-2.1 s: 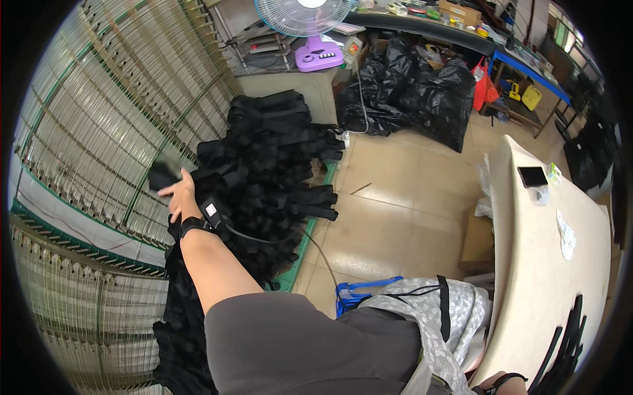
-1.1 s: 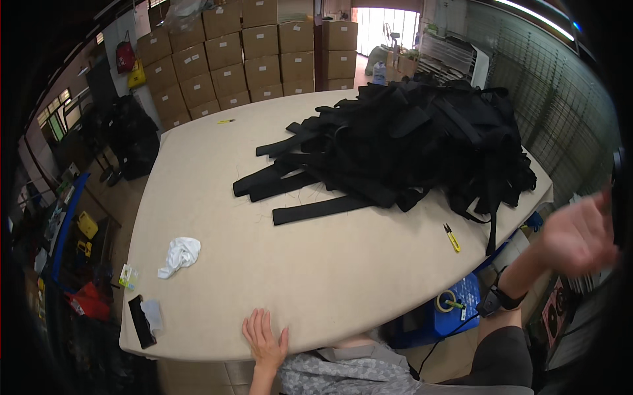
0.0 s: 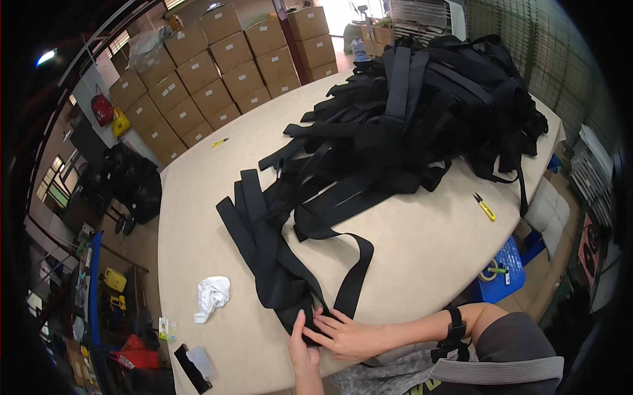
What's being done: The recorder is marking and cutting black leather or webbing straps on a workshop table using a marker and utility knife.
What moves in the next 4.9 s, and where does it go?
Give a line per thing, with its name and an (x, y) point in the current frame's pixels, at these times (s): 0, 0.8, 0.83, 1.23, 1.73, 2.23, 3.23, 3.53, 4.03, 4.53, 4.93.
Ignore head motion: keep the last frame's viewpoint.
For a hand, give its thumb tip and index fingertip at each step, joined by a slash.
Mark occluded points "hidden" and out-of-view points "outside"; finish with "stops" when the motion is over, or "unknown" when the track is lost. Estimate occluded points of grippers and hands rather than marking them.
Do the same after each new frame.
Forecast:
black padded strap harness: hidden hidden hidden hidden (383, 228) (394, 215) (440, 199) (448, 200) (524, 278) (324, 241) (314, 233)
black webbing strap bunch: (277, 257) (280, 305) (281, 309) (283, 311) (277, 284) (287, 285) (267, 311) stops
left hand: (295, 318)/(301, 305) (306, 353)/(319, 332) (304, 354)/(316, 334) (303, 336)/(298, 324) (298, 316)/(272, 300) (271, 278)/(277, 272) (387, 301)/(367, 263) (396, 272)/(410, 243) (468, 363)/(476, 335) (255, 246)/(271, 253) (256, 255)/(273, 258)
right hand: (330, 343)/(305, 328) (360, 232)/(349, 223) (380, 211)/(368, 196) (563, 291)/(556, 304) (420, 263)/(419, 247) (404, 227)/(414, 206) (470, 186)/(462, 182) (472, 206)/(462, 176) (542, 209)/(577, 123) (369, 236)/(368, 189) (371, 235)/(341, 232)

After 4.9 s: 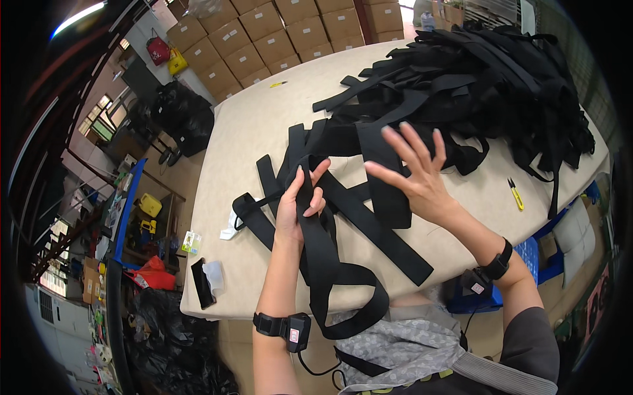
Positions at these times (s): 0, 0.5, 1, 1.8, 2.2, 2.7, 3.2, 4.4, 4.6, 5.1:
black padded strap harness: (351, 163) (334, 182) (332, 171) (351, 221) (362, 212) (338, 205) (342, 201) (340, 217) stops
left hand: (295, 170)/(309, 174) (294, 174)/(295, 179) (352, 196)/(346, 199) (373, 233)/(390, 247) (384, 226)/(400, 234) (306, 173)/(328, 179) (278, 159)/(297, 162) (380, 249)/(383, 239) (386, 256)/(386, 241) (359, 243)/(370, 235)
right hand: (402, 173)/(374, 159) (399, 159)/(395, 169) (384, 171)/(383, 160) (467, 194)/(461, 177) (405, 268)/(392, 233) (431, 325)/(427, 319) (513, 318)/(509, 319) (375, 227)/(378, 225) (373, 229)/(376, 225) (371, 240)/(377, 219)

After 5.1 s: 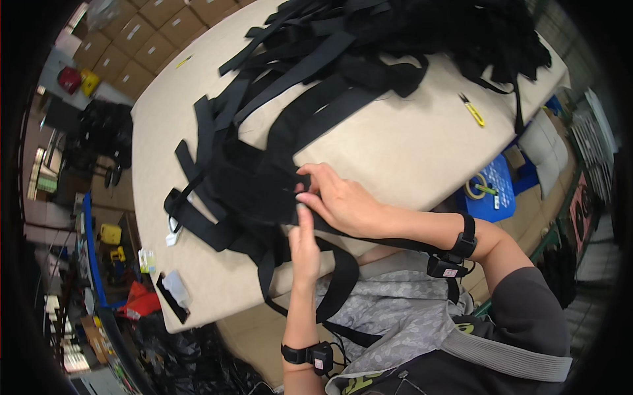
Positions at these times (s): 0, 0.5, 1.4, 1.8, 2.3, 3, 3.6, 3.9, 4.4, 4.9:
yellow thread snips: (472, 111) (472, 111) (371, 201) (366, 201) (367, 202) (391, 200) (366, 220) (375, 225) stops
black padded strap harness: (262, 188) (258, 175) (312, 161) (312, 163) (312, 163) (300, 169) (305, 212) (306, 217) (305, 221) (308, 222)
left hand: (294, 210)/(307, 194) (281, 191)/(279, 182) (358, 209)/(351, 196) (356, 214)/(350, 199) (357, 215)/(349, 198) (341, 199)/(336, 189) (251, 209)/(292, 194) (254, 217)/(292, 195) stops
right hand: (306, 203)/(306, 176) (465, 207)/(460, 213) (363, 210)/(365, 201) (360, 208)/(363, 202) (361, 209)/(362, 204) (364, 218)/(359, 197) (369, 222)/(366, 223) (361, 231)/(363, 228) (352, 231)/(360, 229) (352, 231)/(360, 228)

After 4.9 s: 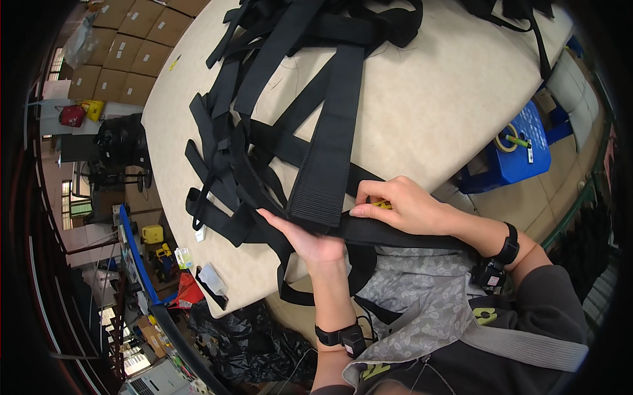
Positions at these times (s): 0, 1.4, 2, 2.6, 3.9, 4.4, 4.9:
yellow thread snips: (379, 204) (423, 141) (436, 101) hidden (420, 172) (354, 153) (355, 154)
black padded strap harness: (315, 205) (296, 205) (308, 189) (307, 213) (344, 181) stops
left hand: (259, 212)/(292, 181) (306, 216)/(299, 190) (337, 201)/(334, 173) (319, 224)/(323, 215) (346, 193)/(366, 187) (334, 193)/(319, 195) (321, 165)/(315, 171)
right hand: (357, 214)/(368, 207) (410, 136)/(394, 82) (400, 101)/(389, 110) unknown

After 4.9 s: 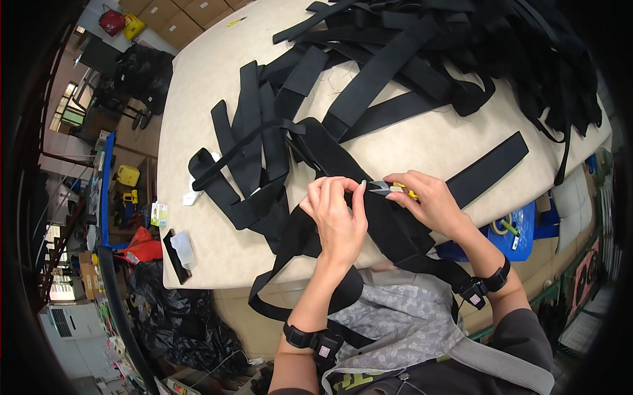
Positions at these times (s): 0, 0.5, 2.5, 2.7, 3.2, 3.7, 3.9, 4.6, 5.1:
yellow thread snips: (394, 189) hidden (393, 217) (391, 214) (388, 213) (411, 201) (407, 207) (392, 190) (394, 189)
black padded strap harness: (374, 205) (352, 167) (361, 204) (360, 201) (358, 201) (353, 194) (347, 189) (335, 196) (339, 194)
left hand: (361, 186)/(354, 189) (391, 176)/(384, 167) (342, 179)/(359, 176) (342, 180)/(359, 176) (343, 181)/(360, 177) (347, 185)/(347, 183) (312, 172)/(325, 169) (340, 192)/(346, 170) (334, 191)/(349, 178)
right hand: (392, 196)/(391, 180) (410, 174)/(406, 169) (380, 218)/(387, 211) (377, 214)/(384, 210) (377, 216)/(380, 208) (398, 204)/(400, 178) (391, 216)/(386, 196) (383, 179)/(363, 163) (368, 184)/(360, 163)

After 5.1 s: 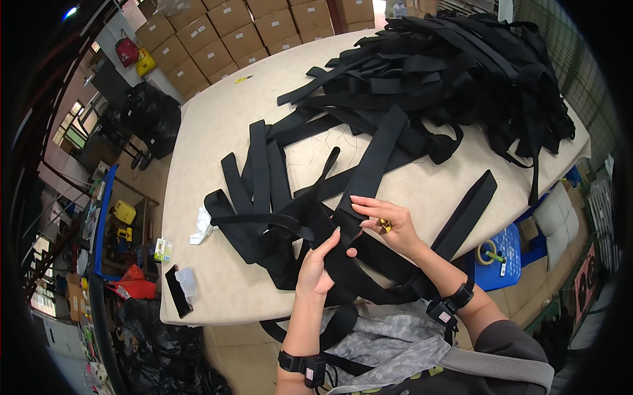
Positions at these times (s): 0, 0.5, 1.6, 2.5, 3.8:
yellow thread snips: (384, 225) (454, 149) (578, 167) (561, 194) (454, 198)
black padded strap harness: (338, 232) (374, 230) (371, 238) (345, 237) (322, 239)
left hand: (334, 230)/(346, 220) (375, 219)/(385, 209) (324, 251)/(322, 241) (283, 244)/(277, 234) (278, 246)/(269, 237)
right hand: (362, 223)/(356, 205) (438, 138)/(439, 159) (579, 150)/(568, 147) (560, 176)/(559, 169) (452, 206)/(455, 208)

